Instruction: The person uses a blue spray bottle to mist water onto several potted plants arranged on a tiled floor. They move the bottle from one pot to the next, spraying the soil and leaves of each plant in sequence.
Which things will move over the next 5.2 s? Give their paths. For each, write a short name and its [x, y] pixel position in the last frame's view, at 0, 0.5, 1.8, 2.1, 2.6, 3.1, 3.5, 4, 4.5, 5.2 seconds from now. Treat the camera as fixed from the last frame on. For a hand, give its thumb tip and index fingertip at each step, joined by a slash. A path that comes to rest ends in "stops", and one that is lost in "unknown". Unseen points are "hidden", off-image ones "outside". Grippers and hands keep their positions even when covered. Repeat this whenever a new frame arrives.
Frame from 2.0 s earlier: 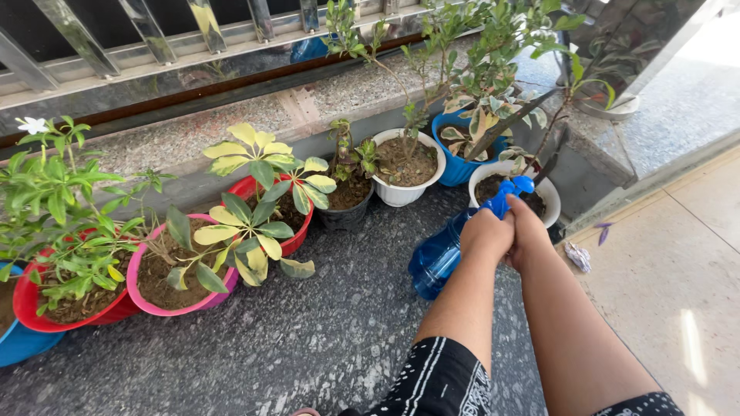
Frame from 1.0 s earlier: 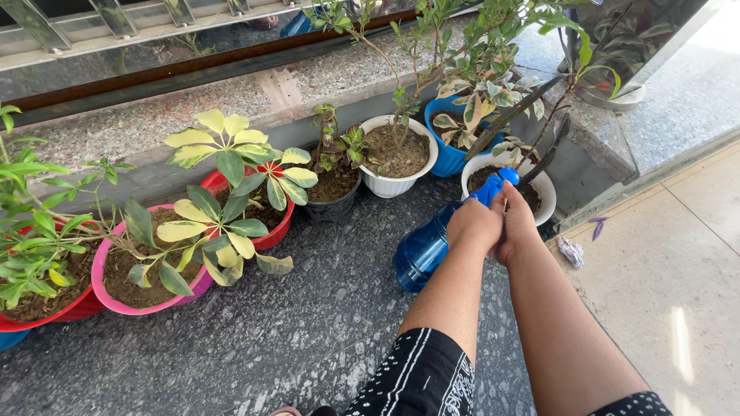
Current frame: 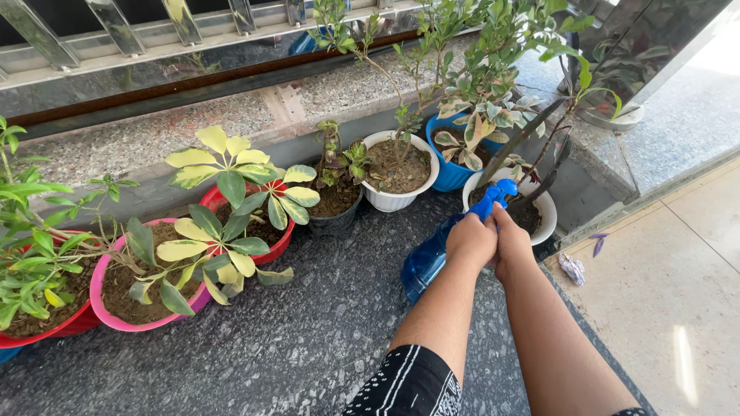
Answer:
blue pump spray bottle: [443, 246] [440, 249] [447, 243] [446, 243] [443, 246] [442, 245] [440, 247] [458, 250] [432, 267] [433, 265]
left hand: [494, 215]/[481, 226] [498, 215]/[479, 230] [507, 213]/[484, 230] [502, 217]/[484, 230] [502, 215]/[482, 230] [504, 219]/[484, 231] [502, 222]/[483, 232] [464, 205]/[449, 201] [453, 213]/[452, 194] [467, 176]/[467, 147]
right hand: [498, 205]/[486, 215] [501, 203]/[484, 214] [508, 200]/[491, 212] [505, 206]/[491, 219] [505, 202]/[488, 217] [507, 204]/[491, 220] [499, 202]/[491, 221] [465, 222]/[459, 231] [432, 257]/[438, 239] [427, 243]/[435, 244]

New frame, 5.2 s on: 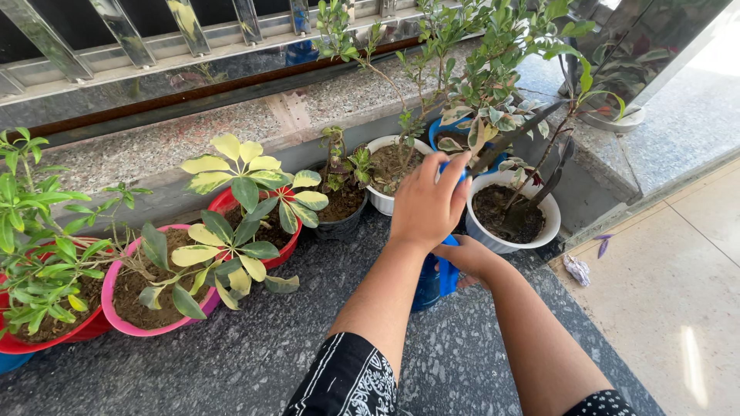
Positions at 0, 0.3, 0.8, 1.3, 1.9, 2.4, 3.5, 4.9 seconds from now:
left hand: [468, 182]/[467, 153] [450, 226]/[446, 204] [486, 157]/[485, 133] [452, 223]/[456, 205] [495, 157]/[492, 123] [459, 227]/[460, 207] [460, 223]/[467, 202] [492, 171]/[489, 137]
right hand: [429, 248]/[438, 249] [435, 240]/[438, 249] [432, 245]/[447, 245] [436, 244]/[440, 251] [430, 244]/[446, 236] [444, 245]/[445, 252] stops

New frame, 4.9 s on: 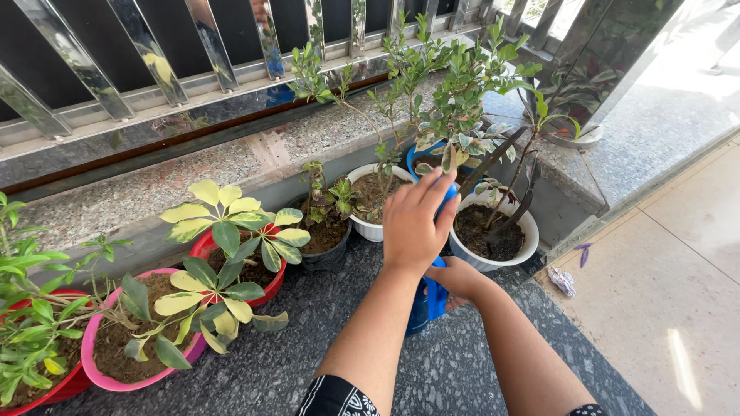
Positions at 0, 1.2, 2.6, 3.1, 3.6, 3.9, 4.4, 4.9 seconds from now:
blue pump spray bottle: [429, 294] [427, 294] [410, 274] [420, 279] stops
left hand: [458, 200]/[452, 169] [439, 244]/[435, 226] [466, 243]/[449, 258] [465, 236]/[450, 247] [469, 235]/[453, 250] [466, 240]/[454, 251] [466, 235]/[452, 253] [472, 243]/[459, 253]
right hand: [420, 269]/[431, 273] [427, 264]/[432, 271] [462, 227]/[445, 254] [468, 221]/[451, 243] [473, 220]/[456, 234] [469, 226]/[457, 242] [472, 219]/[455, 235] [474, 230]/[465, 239]

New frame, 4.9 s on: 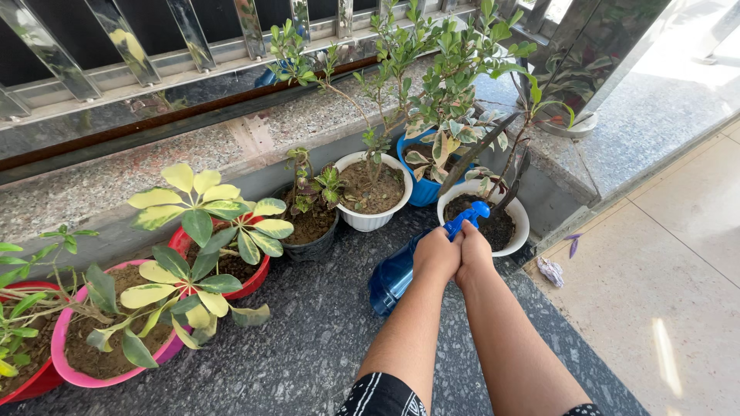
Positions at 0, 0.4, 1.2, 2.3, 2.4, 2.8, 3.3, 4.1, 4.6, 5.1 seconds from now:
blue pump spray bottle: [410, 265] [426, 261] [424, 264] [421, 261] [421, 262] [421, 261] [421, 263] [418, 260] stops
left hand: [463, 231]/[450, 240] [480, 226]/[463, 237] [478, 229]/[461, 240] [480, 230]/[459, 242] [481, 229]/[459, 241] [475, 233]/[461, 241] [474, 228]/[457, 239] [471, 232]/[457, 239] [480, 226]/[454, 242] [479, 233]/[458, 239]
right hand: [466, 216]/[456, 226] [484, 213]/[479, 225] [481, 218]/[476, 228] [484, 217]/[478, 228] [483, 216]/[477, 228] [478, 224]/[475, 233] [478, 211]/[476, 232] [472, 210]/[472, 230] [485, 205]/[463, 216] [481, 207]/[467, 223]

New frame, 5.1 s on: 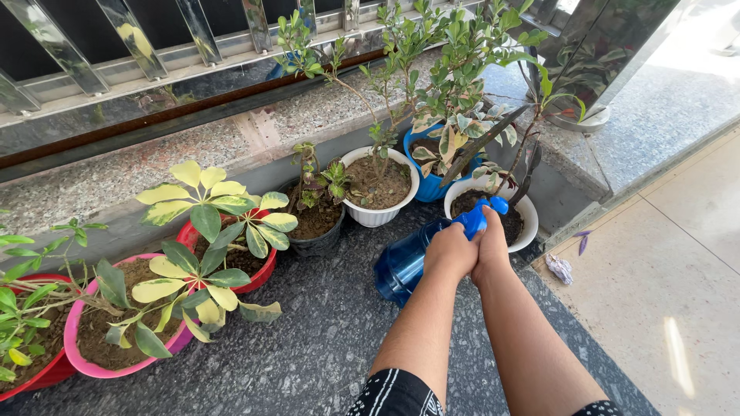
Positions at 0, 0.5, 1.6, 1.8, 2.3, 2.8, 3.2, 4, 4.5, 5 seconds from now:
blue pump spray bottle: [422, 254] [422, 255] [419, 262] [420, 261] [419, 261] [422, 262] [414, 265] [423, 263] [421, 271] [422, 260]
left hand: [484, 232]/[463, 238] [483, 235]/[466, 242] [484, 227]/[459, 242] [479, 231]/[462, 240] [484, 222]/[459, 238] [476, 232]/[461, 239] [475, 213]/[451, 241] [414, 201]/[393, 209] [435, 208]/[432, 206] [476, 192]/[485, 180]
right hand: [487, 206]/[472, 222] [500, 214]/[475, 222] [490, 210]/[468, 222] [486, 214]/[476, 230] [487, 206]/[477, 223] [479, 220]/[472, 230] [480, 200]/[458, 218] [425, 229]/[423, 240] [419, 254]/[423, 253] [428, 255]/[427, 237]

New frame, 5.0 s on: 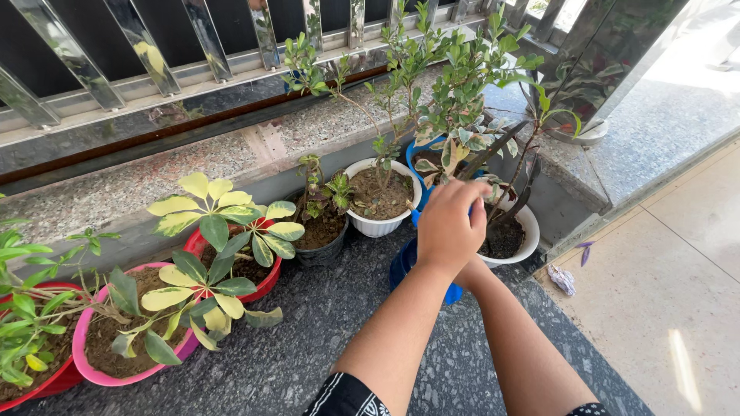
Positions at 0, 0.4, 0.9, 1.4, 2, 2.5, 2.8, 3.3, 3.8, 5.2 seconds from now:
left hand: [477, 201]/[486, 189] [440, 245]/[452, 232] [477, 188]/[488, 173] [437, 241]/[450, 231] [474, 195]/[491, 171] [442, 244]/[452, 229] [468, 216]/[470, 206] [451, 232]/[451, 219] [441, 218]/[420, 210] [480, 242]/[469, 254]
right hand: [432, 263]/[430, 246] [439, 262]/[444, 260] [426, 259]/[426, 248] [439, 265]/[443, 261] [431, 256]/[430, 247] [435, 258]/[441, 258] [441, 257]/[441, 256] [434, 251]/[438, 253] [443, 210]/[433, 240] [478, 227]/[478, 239]

